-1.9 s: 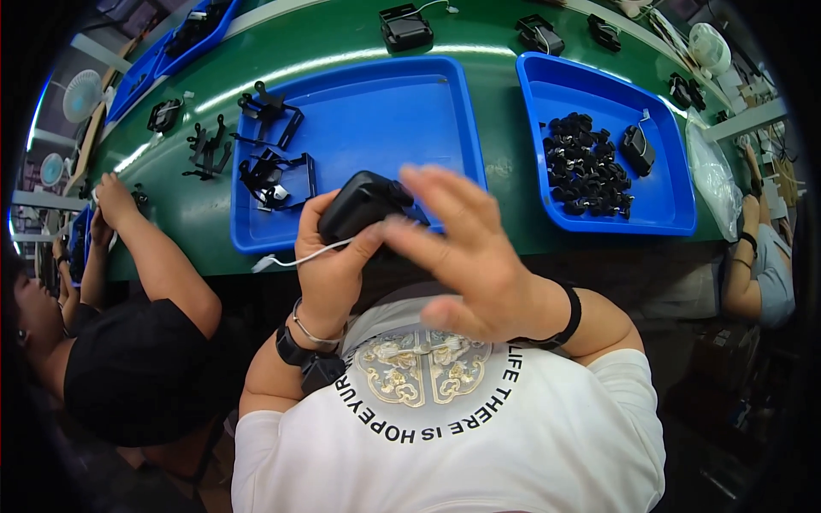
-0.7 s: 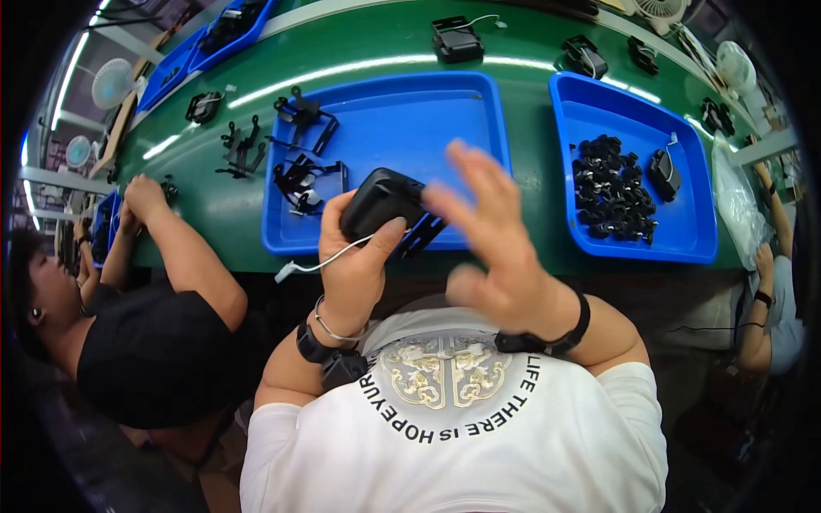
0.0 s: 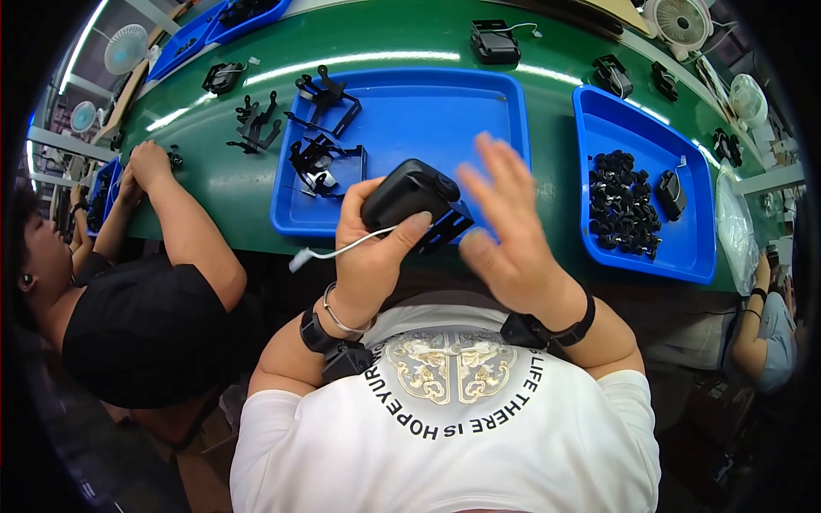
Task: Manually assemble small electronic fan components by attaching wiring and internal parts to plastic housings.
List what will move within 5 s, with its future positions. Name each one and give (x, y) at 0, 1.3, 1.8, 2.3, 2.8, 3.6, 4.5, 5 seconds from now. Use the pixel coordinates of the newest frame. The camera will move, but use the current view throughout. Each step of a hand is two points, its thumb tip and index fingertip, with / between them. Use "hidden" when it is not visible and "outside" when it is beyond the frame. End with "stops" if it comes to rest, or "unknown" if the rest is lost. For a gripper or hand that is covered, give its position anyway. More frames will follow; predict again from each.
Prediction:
black housing with bracket and white wire: (410, 200) (411, 209) (407, 210) (447, 207) (461, 278) (454, 241) (448, 242) (441, 238)
black knob screw: hidden hidden hidden hidden hidden (515, 260) (494, 253) (490, 244)
left hand: (424, 219)/(394, 184) (433, 230)/(399, 194) (421, 232)/(379, 194) (443, 249)/(406, 167) (464, 296)/(471, 238) (448, 221)/(455, 206) (467, 252)/(446, 202) (458, 251)/(436, 205)
right hand: (453, 266)/(442, 191) (452, 225)/(461, 190) (456, 214)/(463, 194) (478, 224)/(492, 181) (626, 208)/(632, 190) (524, 267)/(524, 246) (488, 250)/(499, 247) (489, 248)/(494, 231)

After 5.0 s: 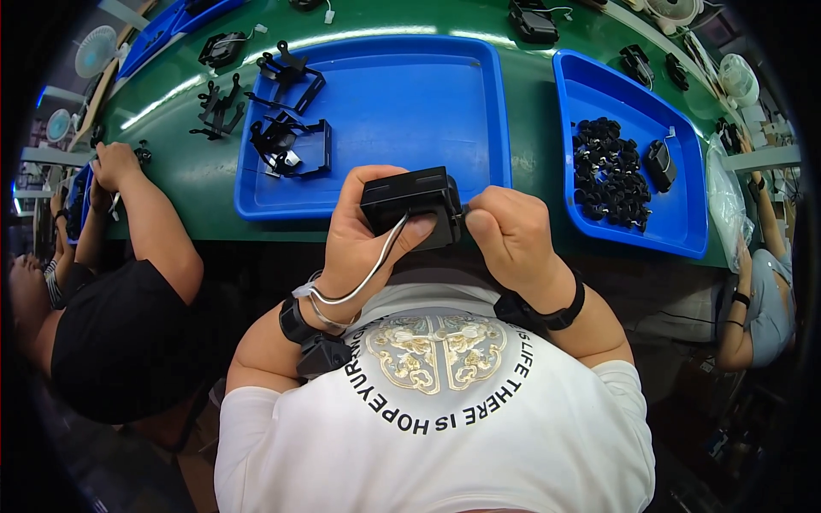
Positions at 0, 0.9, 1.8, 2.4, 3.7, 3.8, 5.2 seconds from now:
black housing with bracket and white wire: (410, 209) (422, 217) (399, 188) (388, 175) (431, 251) (431, 256) (414, 220)
black knob screw: (466, 214) (471, 212) (449, 172) (435, 157) (446, 209) (444, 215) (432, 192)
left hand: (430, 222)/(404, 174) (443, 238)/(414, 183) (418, 207)/(385, 168) (412, 190)/(379, 154) (421, 286)/(413, 197) (421, 291)/(418, 207) (404, 245)/(414, 222)
right hand: (465, 219)/(470, 201) (465, 203)/(461, 189) (459, 254)/(454, 159) (451, 247)/(463, 148) (465, 249)/(450, 181) (464, 253)/(447, 183) (447, 289)/(432, 206)

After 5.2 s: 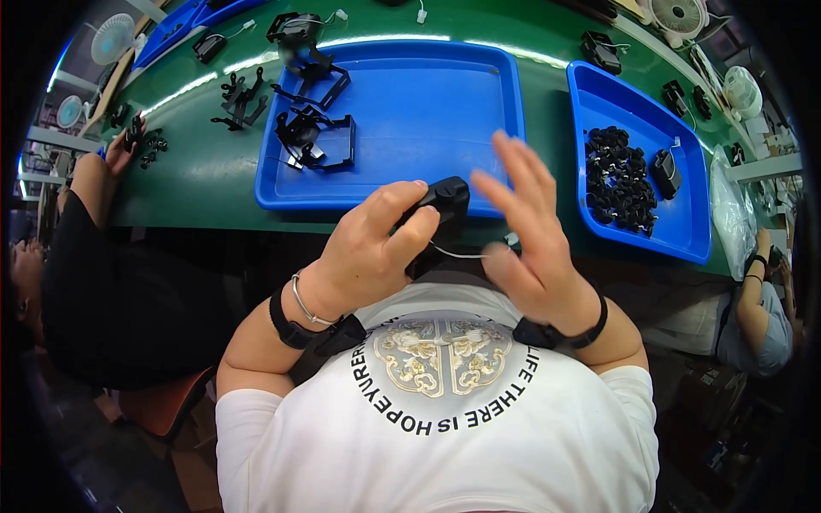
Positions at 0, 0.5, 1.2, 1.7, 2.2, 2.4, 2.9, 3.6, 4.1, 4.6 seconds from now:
black housing with bracket and white wire: (434, 215) (432, 215) (440, 252) (479, 178) (476, 185) (484, 190) (468, 186) (539, 4) (539, 17) (552, 27)
black knob screw: (452, 190) (443, 190) (462, 219) hidden hidden hidden hidden hidden hidden hidden
left hand: (422, 241)/(435, 216) (416, 239)/(434, 215) (435, 283)/(444, 227) (423, 196)/(434, 146) (428, 186)/(442, 158) (435, 192)/(448, 164) (413, 169)/(435, 159) (427, 169)/(430, 130) (420, 220)/(436, 182) (417, 224)/(436, 198)
right hand: (466, 281)/(453, 201) (460, 264)/(462, 187) (489, 216)/(464, 187) (518, 182)/(507, 140) (518, 193)/(506, 152) (528, 194)/(508, 157) (500, 198)/(493, 158) (556, 28)/(533, 29) (555, 14)/(556, 22) outside

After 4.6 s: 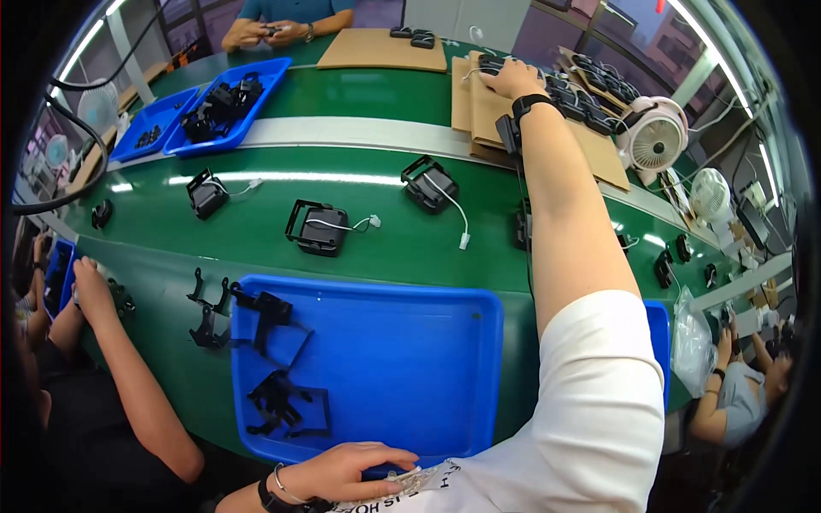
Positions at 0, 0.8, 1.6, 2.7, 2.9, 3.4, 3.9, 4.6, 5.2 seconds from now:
black housing with white wire: (493, 67) (484, 86) (358, 471) (315, 475) (316, 465) (362, 480) (378, 476) (361, 450) (375, 463)
black U-shaped metal bracket: hidden hidden (251, 423) (330, 436) (390, 485) outside (413, 503) (381, 489) (384, 495)
left hand: (399, 488)/(415, 460) (389, 480)/(404, 452) (370, 501)/(354, 423) (298, 474)/(308, 450) (308, 472)/(308, 440) (359, 487)/(352, 449) (335, 503)/(353, 445) (360, 486)/(345, 429) (367, 476)/(364, 438)
right hand: (488, 77)/(505, 70) (472, 93)/(506, 80) (377, 483)/(342, 460) (365, 431)/(348, 408) (400, 459)/(391, 425) (404, 493)/(393, 464) (427, 478)/(414, 447) (379, 478)/(401, 455) (552, 388)/(557, 372)

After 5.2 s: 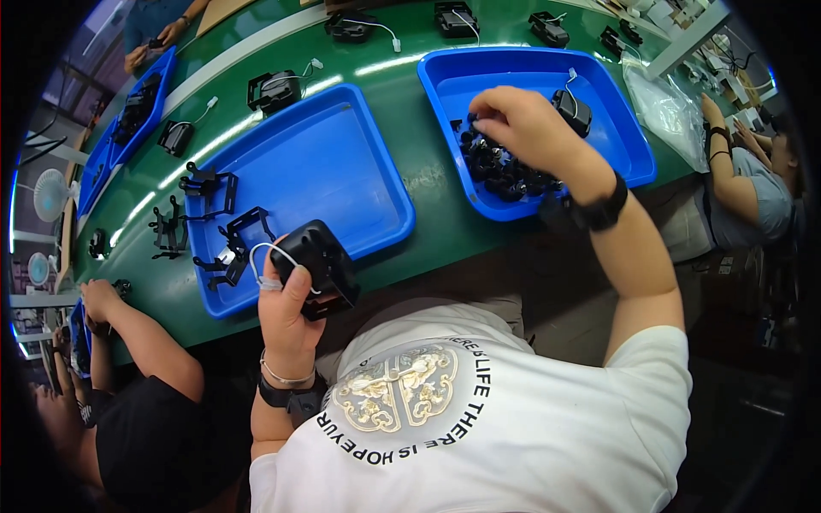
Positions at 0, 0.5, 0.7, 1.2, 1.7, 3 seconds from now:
black housing with white wire: (312, 263) (326, 268) (326, 268) (328, 269) (329, 271) (342, 277)
black U-shaped metal bracket: (332, 299) (340, 310) (341, 310) (341, 312) (342, 314) (348, 314)
black knob screw: hidden hidden hidden (469, 124) (463, 126) (381, 264)
left hand: (298, 272)/(292, 238) (321, 274)/(316, 240) unknown
right hand: (476, 130)/(471, 113) (470, 124)/(466, 117) (475, 120)/(472, 115) (478, 130)/(466, 121) (466, 129)/(459, 122) (380, 278)/(390, 256)

